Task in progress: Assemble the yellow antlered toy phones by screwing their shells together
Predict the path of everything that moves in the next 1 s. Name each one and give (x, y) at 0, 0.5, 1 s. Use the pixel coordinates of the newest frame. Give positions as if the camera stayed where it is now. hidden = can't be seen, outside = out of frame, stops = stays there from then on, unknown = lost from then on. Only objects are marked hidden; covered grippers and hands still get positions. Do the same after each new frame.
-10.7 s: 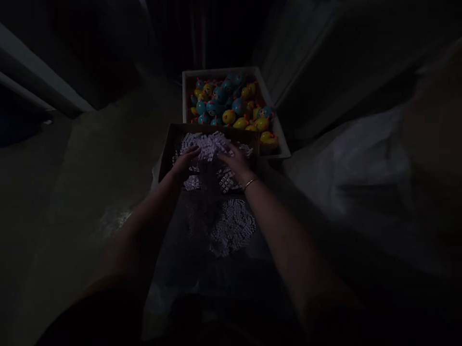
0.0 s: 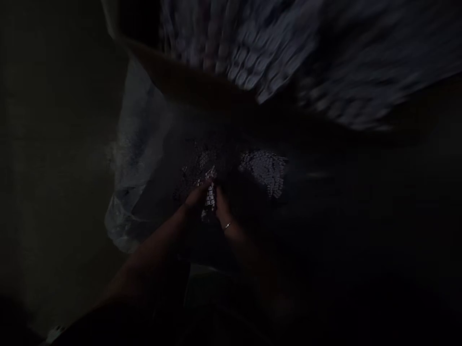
bunch of pale purple plastic keypads: (209, 193) hidden outside

